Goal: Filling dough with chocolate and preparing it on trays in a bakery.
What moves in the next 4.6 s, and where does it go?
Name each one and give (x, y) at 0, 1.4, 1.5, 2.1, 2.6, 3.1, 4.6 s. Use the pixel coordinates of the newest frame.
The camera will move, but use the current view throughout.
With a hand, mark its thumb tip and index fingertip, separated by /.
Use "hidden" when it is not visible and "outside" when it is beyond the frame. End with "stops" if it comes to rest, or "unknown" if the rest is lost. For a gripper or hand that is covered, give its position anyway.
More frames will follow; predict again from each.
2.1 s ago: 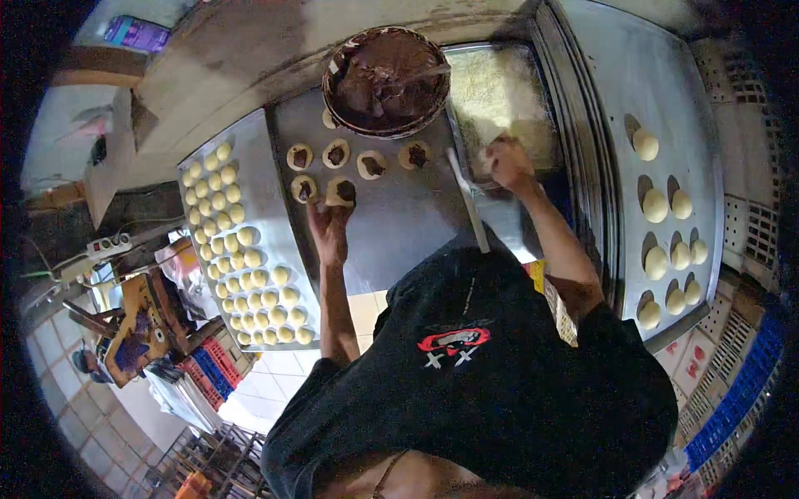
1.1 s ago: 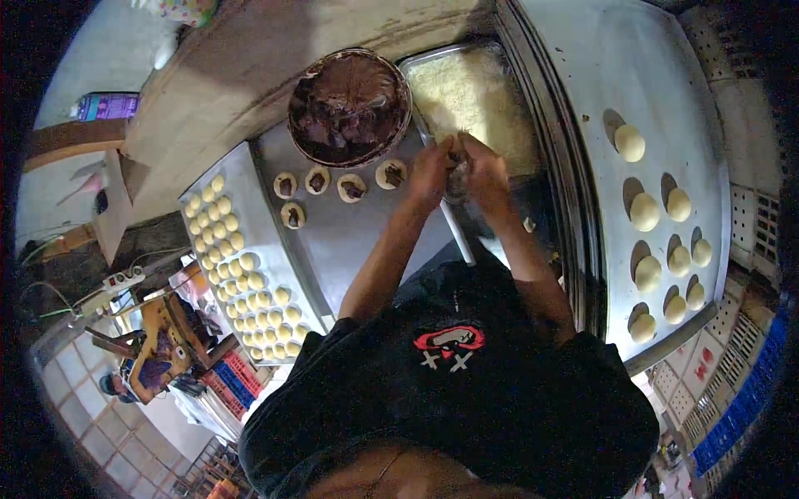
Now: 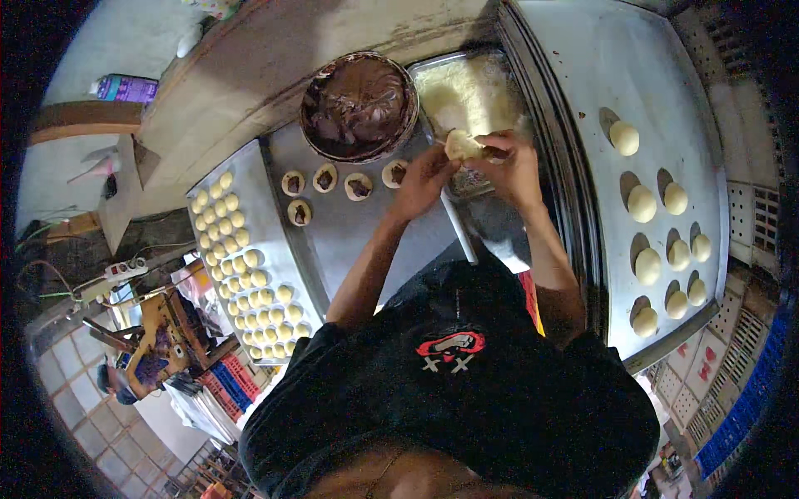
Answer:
chocolate-filled dough piece: (462, 146) (408, 205) (408, 211) (377, 229) (374, 259) (366, 267) (663, 135)
left hand: (457, 164)/(460, 154) (399, 233)/(388, 212) (392, 233)/(387, 219) (353, 266)/(327, 248) (335, 249)/(360, 251) (316, 266)/(352, 260) (348, 189)/(343, 181)
right hand: (470, 162)/(476, 140) (418, 232)/(407, 215) (418, 236)/(405, 227) (378, 262)/(369, 258) (361, 299)/(350, 295) (351, 310)/(338, 307) (652, 57)/(669, 33)

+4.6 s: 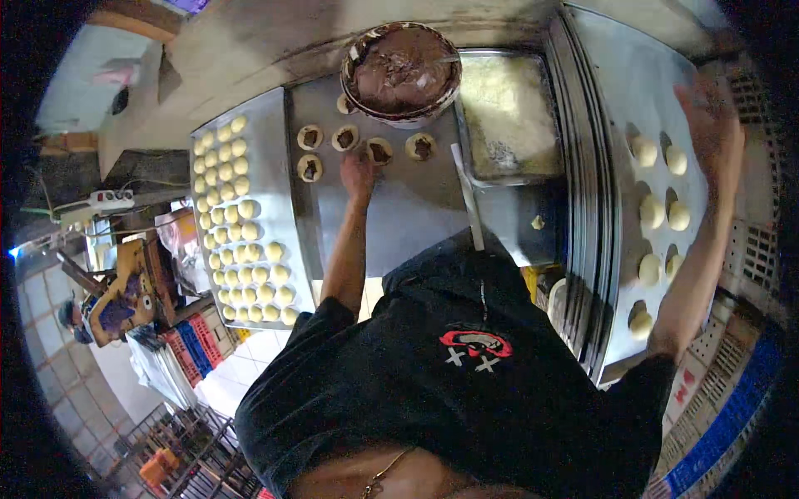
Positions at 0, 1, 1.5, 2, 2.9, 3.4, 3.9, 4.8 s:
chocolate-filled dough piece: (378, 151) (438, 167) (486, 135) (492, 130) (480, 127) (489, 162) (461, 174) (413, 215)
left hand: (365, 156)/(362, 147) (423, 158)/(441, 151) (477, 131)/(486, 134) (488, 128)/(496, 121) (475, 126)/(479, 112) (487, 186)/(491, 150) (463, 185)/(461, 158) (405, 208)/(403, 173)
right hand: (683, 90)/(700, 76) (487, 171)/(492, 149) (493, 138)/(501, 122) (508, 139)/(508, 130) (500, 140)/(502, 122) (495, 166)/(498, 148) (476, 180)/(477, 167) (439, 211)/(439, 203)

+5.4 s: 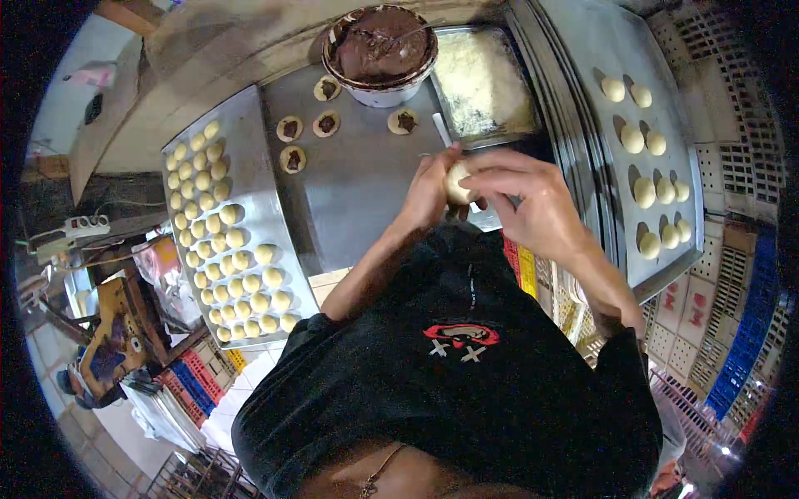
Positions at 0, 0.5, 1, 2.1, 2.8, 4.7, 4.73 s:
chocolate-filled dough piece: (461, 182) (511, 190) (615, 148) (672, 147) stops
chocolate-filled dough piece: (402, 122) (402, 122) (402, 122) (403, 129) (382, 146) (467, 103) (473, 101)
left hand: (455, 141)/(477, 173) (502, 146)/(513, 171) (603, 123)/(621, 167) (390, 127)/(391, 115) (366, 164)/(382, 132) (460, 103)/(467, 105) (465, 104)/(467, 99)
right hand: (484, 194)/(475, 183) (536, 207)/(529, 196) (627, 144)/(614, 131) (543, 9)/outside (471, 133)/(472, 113) (478, 106)/(483, 101) (483, 105)/(489, 98)

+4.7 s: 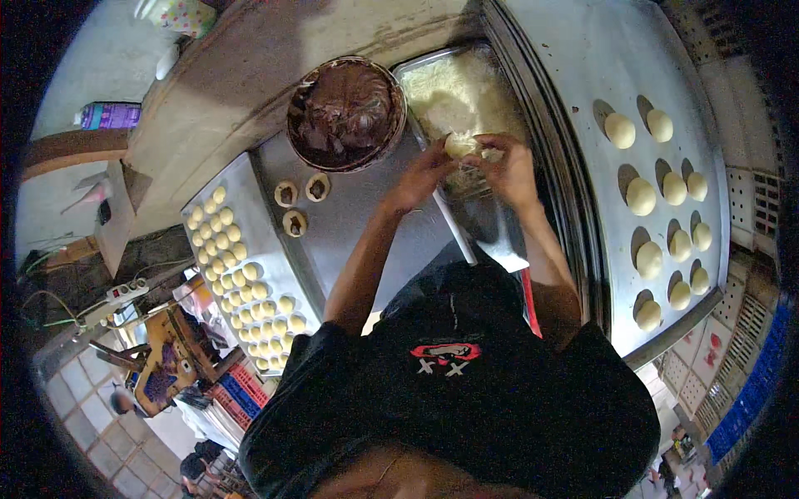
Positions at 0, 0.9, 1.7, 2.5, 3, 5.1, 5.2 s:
chocolate-filled dough piece: (461, 146) (444, 175) (401, 238) (364, 275) (388, 291) (688, 137) (688, 137)
left hand: (450, 154)/(456, 143) (457, 196)/(449, 155) (390, 230)/(399, 221) (332, 257)/(365, 242) (377, 252)/(413, 276) (312, 219)/(301, 215) (301, 228)/(295, 227)
right hand: (469, 155)/(476, 143) (461, 185)/(463, 167) (421, 240)/(417, 232) (367, 285)/(368, 277) (392, 311)/(383, 303) (710, 66)/(722, 64) (658, 15)/(667, 13)

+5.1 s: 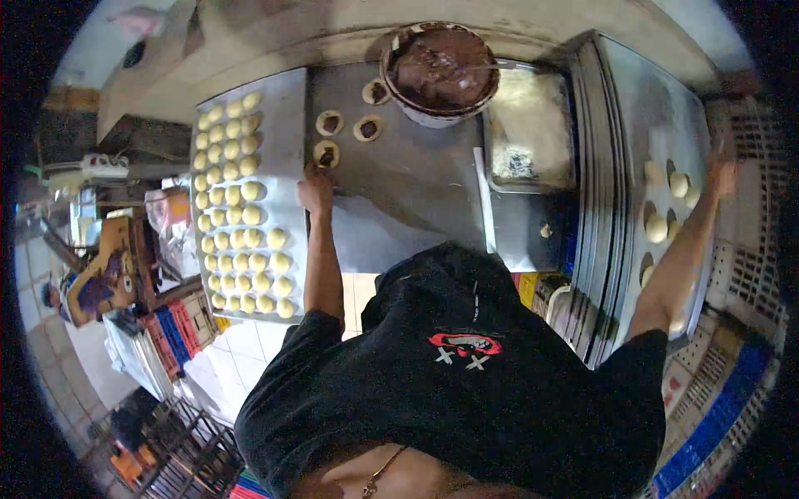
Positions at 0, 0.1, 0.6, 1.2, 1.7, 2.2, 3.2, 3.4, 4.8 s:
chocolate-filled dough piece: (326, 155) (311, 168) (319, 155) (502, 132) (500, 127) (502, 123) (508, 138) (511, 166) (502, 238)
left hand: (324, 174)/(313, 167) (308, 179)/(302, 177) (304, 211)/(297, 172) (441, 140)/(476, 135) (489, 149)/(489, 145) (488, 133)/(490, 124) (490, 143)/(483, 127) (491, 175)/(495, 153) (483, 225)/(482, 188)
right hand: (715, 140)/(724, 141) (690, 93)/(696, 94) (492, 144)/(486, 125) (482, 173)/(482, 173) (498, 144)/(504, 133) (505, 139)/(504, 131) (508, 162)/(512, 145) (507, 172)/(509, 150) (508, 236)/(509, 230)

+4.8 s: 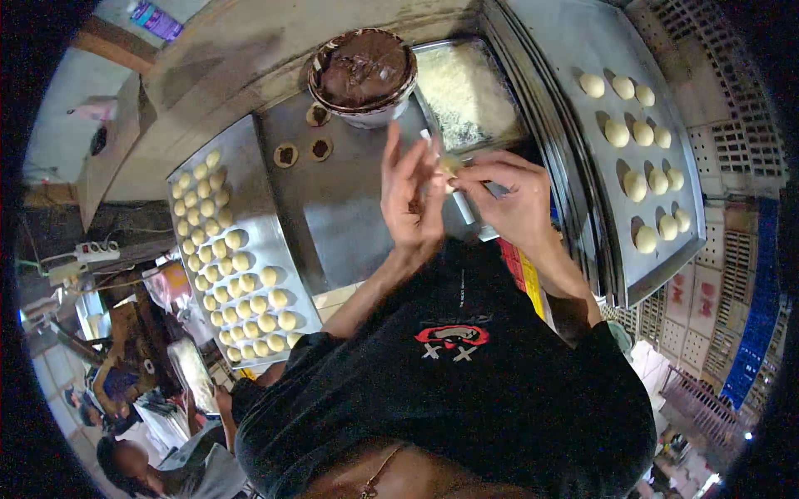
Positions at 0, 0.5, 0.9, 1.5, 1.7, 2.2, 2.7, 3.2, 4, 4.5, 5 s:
chocolate-filled dough piece: (448, 173) (469, 214) (512, 172) (585, 40) (582, 42) (572, 48) stops
chocolate-filled dough piece: (321, 148) (321, 148) (321, 148) (321, 148) (321, 148) (326, 150) (368, 154) (433, 117) (457, 102) (468, 94) (462, 91)
left hand: (437, 176)/(423, 141) (470, 169)/(490, 191) (493, 129)/(538, 178) (391, 158)/(384, 143) (330, 180)/(313, 169) (331, 159)/(323, 149) (348, 189)/(357, 158) (421, 126)/(431, 121) (452, 114)/(457, 106) (458, 108)/(459, 103) (441, 95)/(444, 87)
right hand: (465, 181)/(463, 173) (484, 235)/(480, 226) (540, 160)/(532, 155) (572, 43)/(584, 32) (566, 53)/(581, 37) (447, 119)/(438, 100) (454, 150)/(457, 130) (454, 119)/(460, 115) (467, 115)/(463, 103) (477, 102)/(482, 94) (477, 105)/(483, 97)

